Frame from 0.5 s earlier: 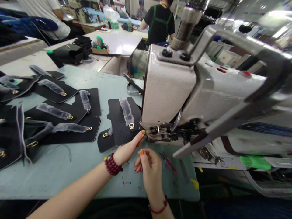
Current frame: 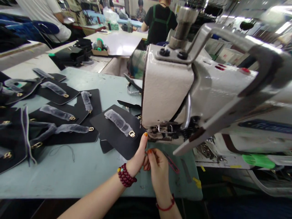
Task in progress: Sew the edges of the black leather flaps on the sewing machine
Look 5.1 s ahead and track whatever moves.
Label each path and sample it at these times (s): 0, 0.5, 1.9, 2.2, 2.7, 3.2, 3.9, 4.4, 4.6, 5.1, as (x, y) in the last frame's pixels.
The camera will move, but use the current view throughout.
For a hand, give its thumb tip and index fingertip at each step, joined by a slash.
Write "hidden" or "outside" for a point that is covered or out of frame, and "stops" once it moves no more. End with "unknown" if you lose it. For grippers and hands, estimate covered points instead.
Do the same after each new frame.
black leather flap with wrapped handle: (124, 124) (121, 128) (122, 145) (121, 146) (122, 147) (120, 144) (120, 144) (120, 144) (120, 144) (120, 147)
black leather flap with wrapped handle: (106, 145) (106, 145) (106, 145) (106, 145) (106, 145) (106, 145) (102, 109) (131, 71) (133, 75) (133, 75)
pink thread snips: (172, 163) (172, 163) (172, 163) (172, 163) (172, 163) (169, 160) (124, 151) (146, 167) (174, 163) (178, 162)
right hand: (149, 150)/(146, 160) (156, 148)/(149, 151) (147, 138)/(146, 150) (148, 138)/(148, 151) (149, 136)/(147, 148) (169, 161)/(171, 155) (132, 139)/(128, 145) (151, 163)/(142, 171) (173, 164)/(172, 162) (147, 146)/(144, 158)

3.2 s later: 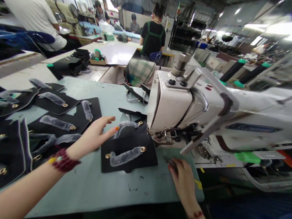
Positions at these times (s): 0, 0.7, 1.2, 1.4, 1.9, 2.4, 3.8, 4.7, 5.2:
black leather flap with wrapped handle: (129, 153) (129, 153) (129, 153) (129, 153) (128, 154) (126, 149) (128, 145) (129, 147) (131, 141)
black leather flap with wrapped handle: (125, 129) (108, 118) (135, 84) (139, 89) stops
pink thread snips: (171, 164) (135, 156) (152, 171) (176, 166) (180, 164) stops
left hand: (119, 131)/(117, 122) (101, 125)/(102, 121) (126, 85)/(124, 74) (127, 145)/(135, 146) (141, 150)/(144, 133) (141, 147)/(142, 137) (143, 143)/(144, 136) (146, 143)/(145, 138) unknown
right hand: (171, 164)/(172, 159) (138, 145)/(133, 151) (156, 167)/(147, 176) (174, 167)/(173, 165) (150, 151)/(148, 163) (152, 148)/(150, 161) (150, 149)/(146, 164) (150, 150)/(147, 165) (151, 144)/(148, 159)

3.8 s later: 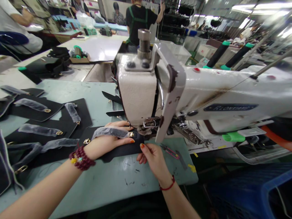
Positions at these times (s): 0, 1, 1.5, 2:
black leather flap with wrapped handle: (113, 141) (115, 143) (117, 137) (119, 133)
right hand: (141, 143)/(139, 157) (141, 144)/(140, 158) (141, 138)/(140, 152) (142, 134)/(141, 149)

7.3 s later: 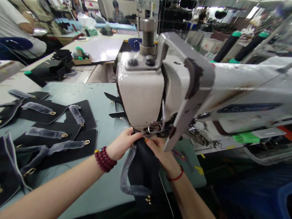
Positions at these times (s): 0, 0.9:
left hand: (149, 134)/(151, 131) (138, 161)/(140, 146)
right hand: (145, 140)/(148, 151) (149, 158)/(154, 170)

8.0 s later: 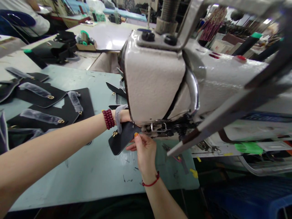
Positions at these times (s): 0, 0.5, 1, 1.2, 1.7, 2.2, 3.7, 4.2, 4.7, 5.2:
black leather flap with wrapped handle: (123, 135) (124, 134) (134, 151) (133, 148) (132, 145) (132, 141) (134, 140) (137, 140) (136, 140) (135, 139)
right hand: (135, 134)/(130, 141) (133, 134)/(130, 144) (142, 141)/(142, 152) (141, 141)/(142, 153) (141, 143)/(142, 154) (142, 139)/(142, 149) (142, 138)/(142, 149) (153, 137)/(152, 146) (154, 136)/(152, 144) (151, 137)/(149, 146)

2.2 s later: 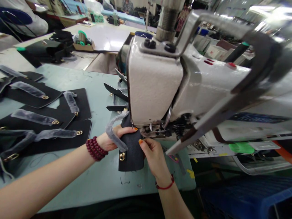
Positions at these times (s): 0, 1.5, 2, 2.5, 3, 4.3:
right hand: (140, 140)/(140, 150) (140, 139)/(140, 150) (151, 138)/(150, 147) (152, 137)/(150, 145) (149, 138)/(147, 147) unknown

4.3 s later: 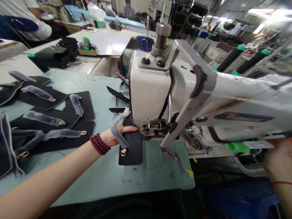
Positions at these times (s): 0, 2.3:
left hand: (138, 128)/(142, 122) (142, 137)/(139, 130)

